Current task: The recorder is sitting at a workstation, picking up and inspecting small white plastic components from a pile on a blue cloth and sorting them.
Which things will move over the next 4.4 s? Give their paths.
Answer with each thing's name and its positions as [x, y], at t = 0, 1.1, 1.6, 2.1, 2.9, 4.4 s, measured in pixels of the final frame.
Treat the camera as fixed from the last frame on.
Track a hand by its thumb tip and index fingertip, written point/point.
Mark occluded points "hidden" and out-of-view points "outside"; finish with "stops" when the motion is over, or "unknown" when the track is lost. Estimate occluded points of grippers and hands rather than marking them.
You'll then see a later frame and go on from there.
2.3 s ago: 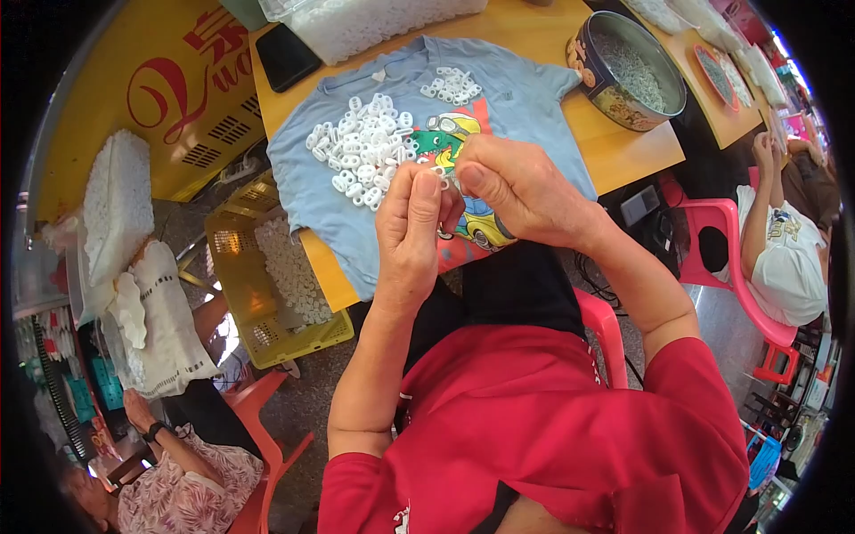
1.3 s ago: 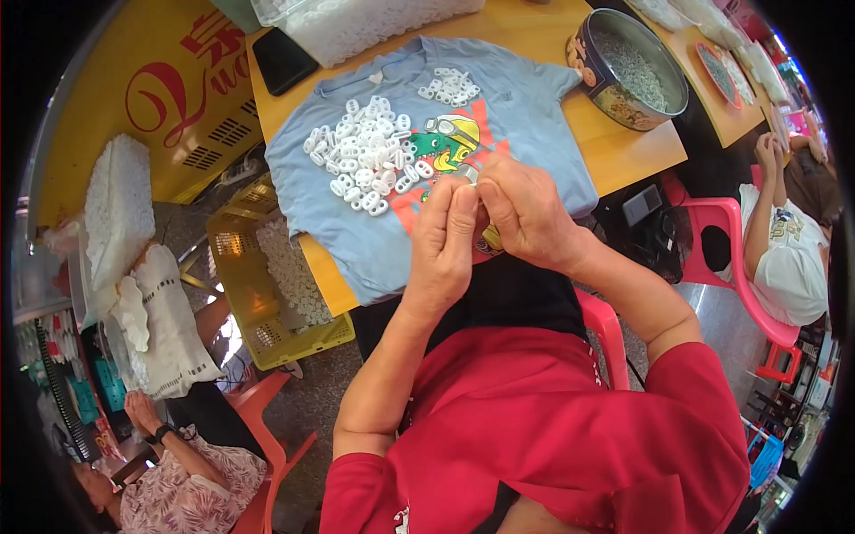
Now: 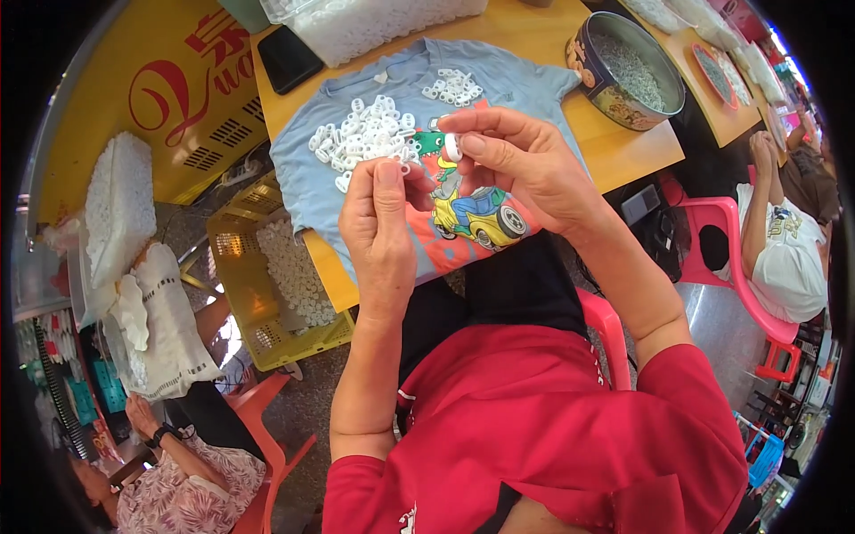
white oval plastic housing: [452, 147] [444, 154] [440, 157] [439, 152] [428, 158] [434, 150]
small white plastic insert: [405, 168] [424, 164] [418, 164] [424, 160] hidden [421, 162]
left hand: [384, 165]/[410, 173] [415, 171]/[433, 179] [410, 170]/[427, 179] [415, 168]/[424, 179] [409, 174]/[417, 189] [421, 171]/[428, 184]
right hand: [469, 141]/[444, 127] [463, 146]/[444, 137] [457, 153]/[441, 140] [450, 161]/[444, 137] [442, 160]/[435, 145] [452, 150]/[432, 136]

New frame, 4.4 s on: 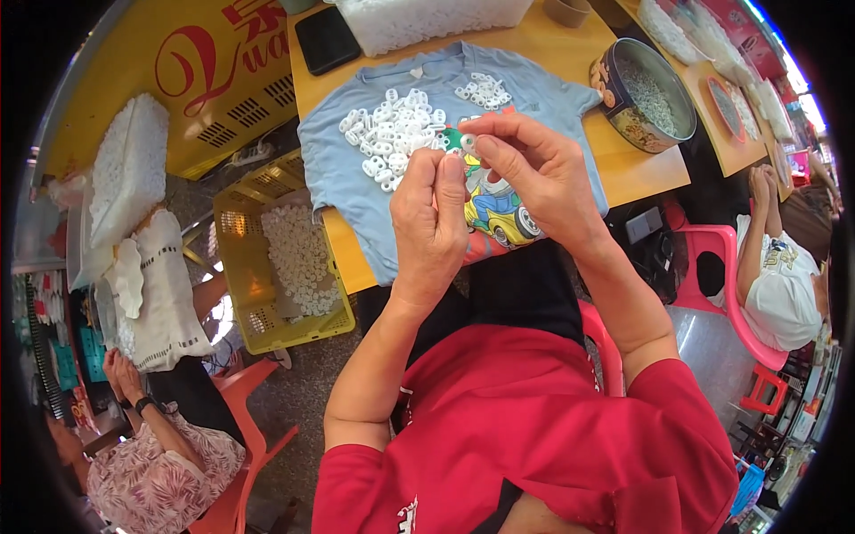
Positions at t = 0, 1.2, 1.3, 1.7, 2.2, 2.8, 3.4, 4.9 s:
white oval plastic housing: [469, 143] [476, 158] [482, 159] [476, 167] [469, 185] [300, 267] hidden hidden
left hand: [454, 160]/[458, 174] [473, 171]/[479, 179] [481, 173]/[484, 179] [473, 175]/[479, 118] [468, 195]/[505, 139] [376, 150]/[425, 114] [564, 223]/[569, 217] [502, 197]/[509, 192]
right hand: [486, 144]/[468, 129] [492, 166]/[482, 146] [498, 166]/[489, 146] [492, 171]/[472, 152] [484, 189]/[466, 173] [390, 104]/[357, 99] [489, 140]/[482, 129] [507, 89]/[504, 86]

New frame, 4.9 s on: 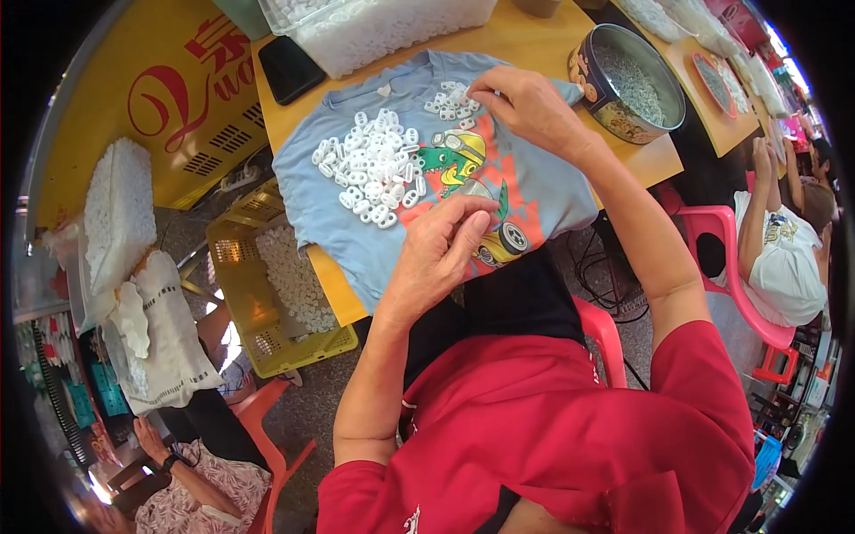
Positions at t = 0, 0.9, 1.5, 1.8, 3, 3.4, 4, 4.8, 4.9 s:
small white plastic insert: hidden [464, 122] [449, 181] [468, 210] [472, 197] [458, 192] [466, 202] stops
left hand: [483, 216]/[491, 208] [472, 202]/[483, 191] [452, 193]/[445, 184] [469, 220]/[464, 213] [472, 206]/[471, 194] [457, 201]/[455, 194] [461, 209]/[460, 200] stops
right hand: [481, 96]/[477, 93] [479, 119]/[469, 119] [466, 184]/[450, 174] [480, 206]/[473, 202] [492, 200]/[481, 191] [521, 137]/[519, 127] [516, 115]/[518, 109] [526, 127]/[532, 119] [527, 126]/[533, 119]

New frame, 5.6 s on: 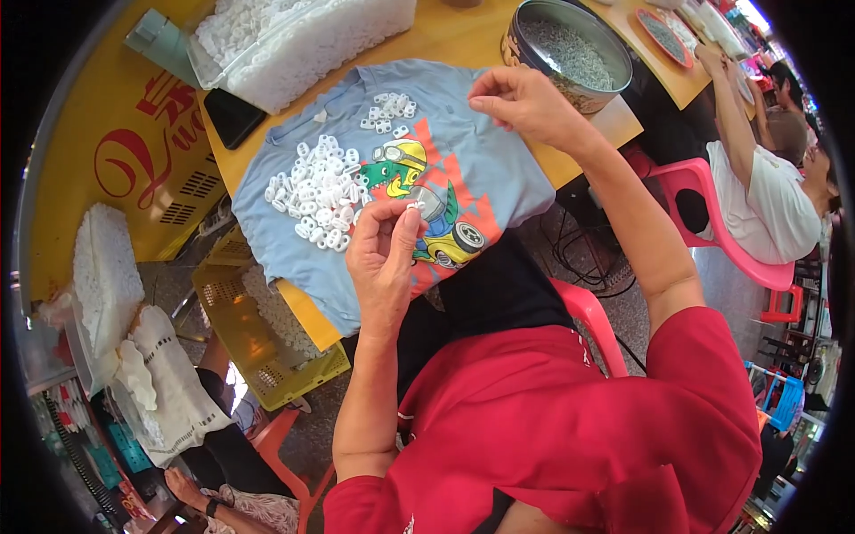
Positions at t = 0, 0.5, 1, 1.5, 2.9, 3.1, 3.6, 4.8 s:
small white plastic insert: [415, 206] [416, 206] [412, 207] [415, 207] [479, 142] [474, 140] [476, 150] [471, 137]
left hand: [413, 213]/[412, 206] [413, 213]/[411, 206] [411, 213]/[408, 208] [412, 216]/[411, 208] [473, 149]/[473, 141] [466, 143]/[468, 138] [470, 158]/[470, 146] [468, 146]/[467, 135]
right hand: [474, 104]/[475, 102] [481, 112]/[464, 107] [473, 125]/[461, 114] [480, 123]/[463, 107] [488, 136]/[478, 125] [492, 131]/[475, 124] [492, 130]/[476, 131] [485, 116]/[466, 103]

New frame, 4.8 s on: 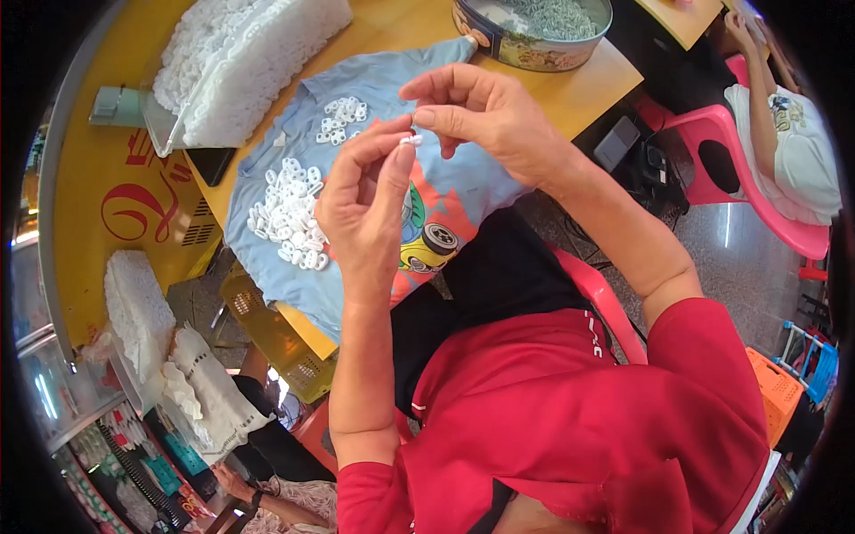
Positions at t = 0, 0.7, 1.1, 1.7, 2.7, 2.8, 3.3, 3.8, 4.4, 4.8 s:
small white plastic insert: [412, 140] [378, 170] [386, 182] [382, 195] [387, 198] [387, 198] [382, 200] [367, 203] [365, 214] [362, 214]
tiny metal spring: [413, 128] [397, 157] [387, 176] [381, 190] [386, 191] [386, 191] hidden hidden hidden hidden
left hand: [410, 151]/[408, 138] [378, 175]/[376, 166] [385, 190]/[384, 180] [385, 205]/[383, 194] [391, 208]/[387, 201] [393, 208]/[387, 201] [380, 213]/[381, 204] [366, 216]/[366, 207] [368, 224]/[361, 218] [363, 225]/[357, 223]
right hand: [421, 113]/[406, 99] [390, 163]/[386, 148] [392, 167]/[386, 165] [387, 180]/[384, 189] [394, 183]/[390, 185] [395, 183]/[390, 185] [393, 193]/[387, 196] [384, 190]/[374, 190] [376, 204]/[370, 198] [377, 209]/[374, 202]

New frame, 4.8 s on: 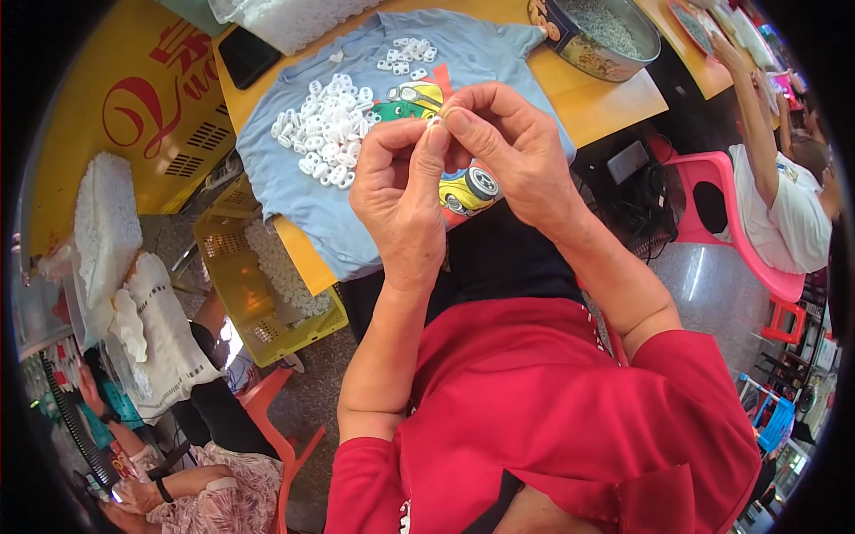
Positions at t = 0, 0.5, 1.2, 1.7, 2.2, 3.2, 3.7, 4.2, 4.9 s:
small white plastic insert: [436, 121] [445, 119] [469, 138] [458, 134] [463, 141] [430, 126] [490, 148] [482, 151] hidden
left hand: [433, 132]/[425, 130] [439, 124]/[444, 124] [466, 144]/[484, 153] [457, 140]/[475, 144] [455, 144]/[467, 169] [425, 130]/[442, 146] [488, 153]/[495, 170] [482, 155]/[480, 166] [350, 141]/[366, 158]
right hand: [457, 117]/[447, 116] [480, 109]/[456, 109] [492, 136]/[502, 135] [474, 143]/[477, 138] [490, 148]/[495, 135] [469, 119]/[471, 118] [507, 158]/[516, 149] [496, 150]/[503, 162] [527, 146]/[528, 136]

